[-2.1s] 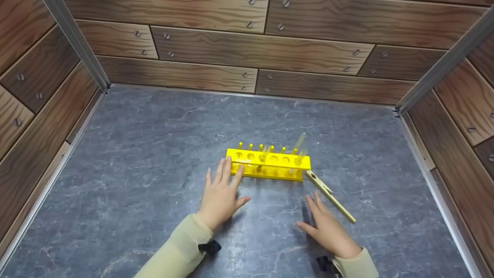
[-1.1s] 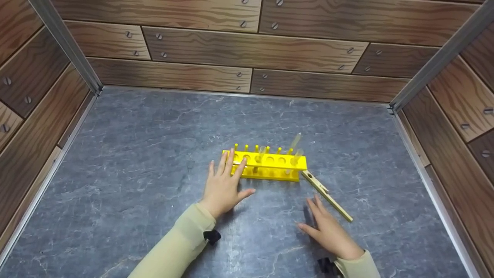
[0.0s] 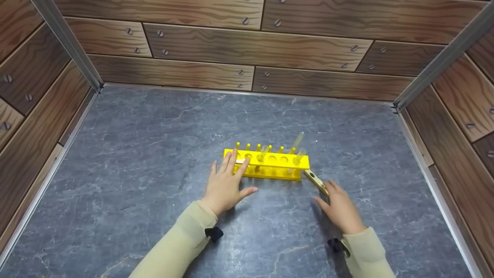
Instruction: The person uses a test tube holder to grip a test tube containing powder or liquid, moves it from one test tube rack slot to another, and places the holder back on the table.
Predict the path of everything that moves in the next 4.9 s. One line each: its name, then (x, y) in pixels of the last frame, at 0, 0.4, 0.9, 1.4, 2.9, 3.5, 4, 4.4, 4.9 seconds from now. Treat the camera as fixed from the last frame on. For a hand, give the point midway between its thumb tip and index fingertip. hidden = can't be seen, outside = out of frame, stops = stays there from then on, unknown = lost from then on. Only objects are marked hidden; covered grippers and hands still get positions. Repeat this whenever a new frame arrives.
wooden test tube holder clamp: (321, 186) (319, 184) (320, 185) (321, 186) (322, 184) (328, 183) (330, 183) stops
right hand: (324, 192) (323, 189) (324, 191) (325, 194) (328, 193) (334, 193) unknown

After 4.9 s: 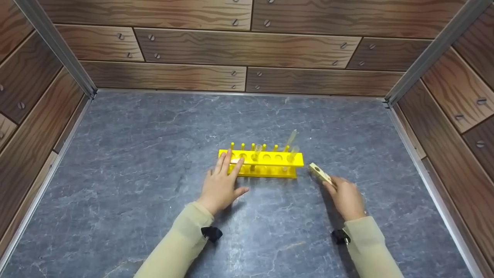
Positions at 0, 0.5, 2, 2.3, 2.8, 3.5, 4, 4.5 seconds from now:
wooden test tube holder clamp: (326, 178) (326, 175) (328, 173) (329, 173) (329, 173) (331, 171) stops

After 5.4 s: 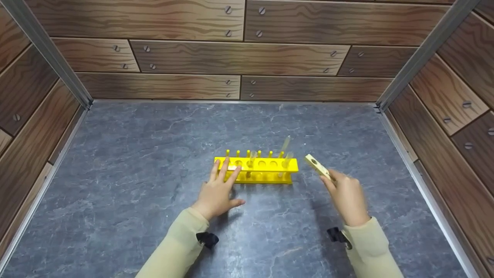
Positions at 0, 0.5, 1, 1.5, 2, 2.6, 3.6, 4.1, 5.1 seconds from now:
wooden test tube holder clamp: (323, 170) (321, 169) (321, 168) (321, 167) (320, 167) (317, 165) (316, 163) (315, 162) (311, 160)
right hand: (327, 178) (326, 178) (326, 177) (325, 176) (324, 174) (323, 174) (321, 172) (320, 172) (317, 169)

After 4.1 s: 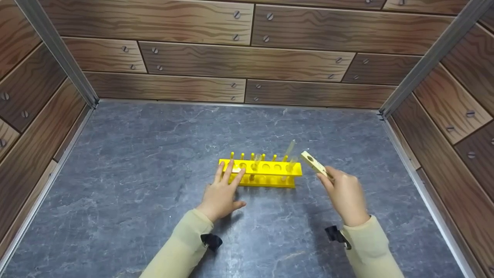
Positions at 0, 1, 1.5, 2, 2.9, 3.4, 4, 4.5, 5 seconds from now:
wooden test tube holder clamp: (319, 167) (315, 165) (313, 165) (311, 165) (307, 165) (306, 165) (303, 165) (301, 165) (299, 165)
right hand: (324, 177) (321, 174) (318, 174) (315, 174) (312, 174) (311, 173) (308, 173) (306, 174) (304, 176)

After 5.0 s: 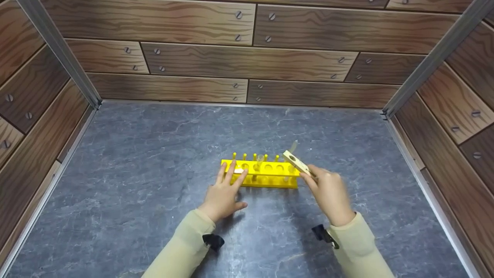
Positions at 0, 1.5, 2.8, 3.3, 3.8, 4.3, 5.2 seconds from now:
wooden test tube holder clamp: (302, 166) (293, 166) (287, 165) (285, 165) (283, 165) (281, 164) (276, 163)
right hand: (307, 177) (299, 175) (293, 173) (291, 174) (289, 174) (288, 173) (282, 170)

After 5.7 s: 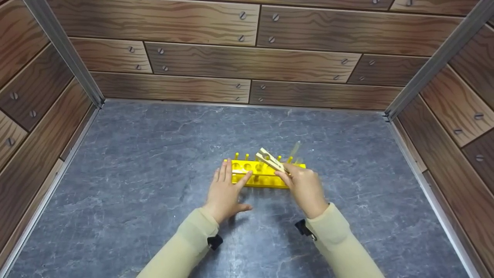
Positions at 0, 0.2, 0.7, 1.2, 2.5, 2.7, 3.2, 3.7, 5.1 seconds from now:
right hand: (283, 173) (283, 173) (282, 174) (283, 176) (283, 180) (282, 181) stops

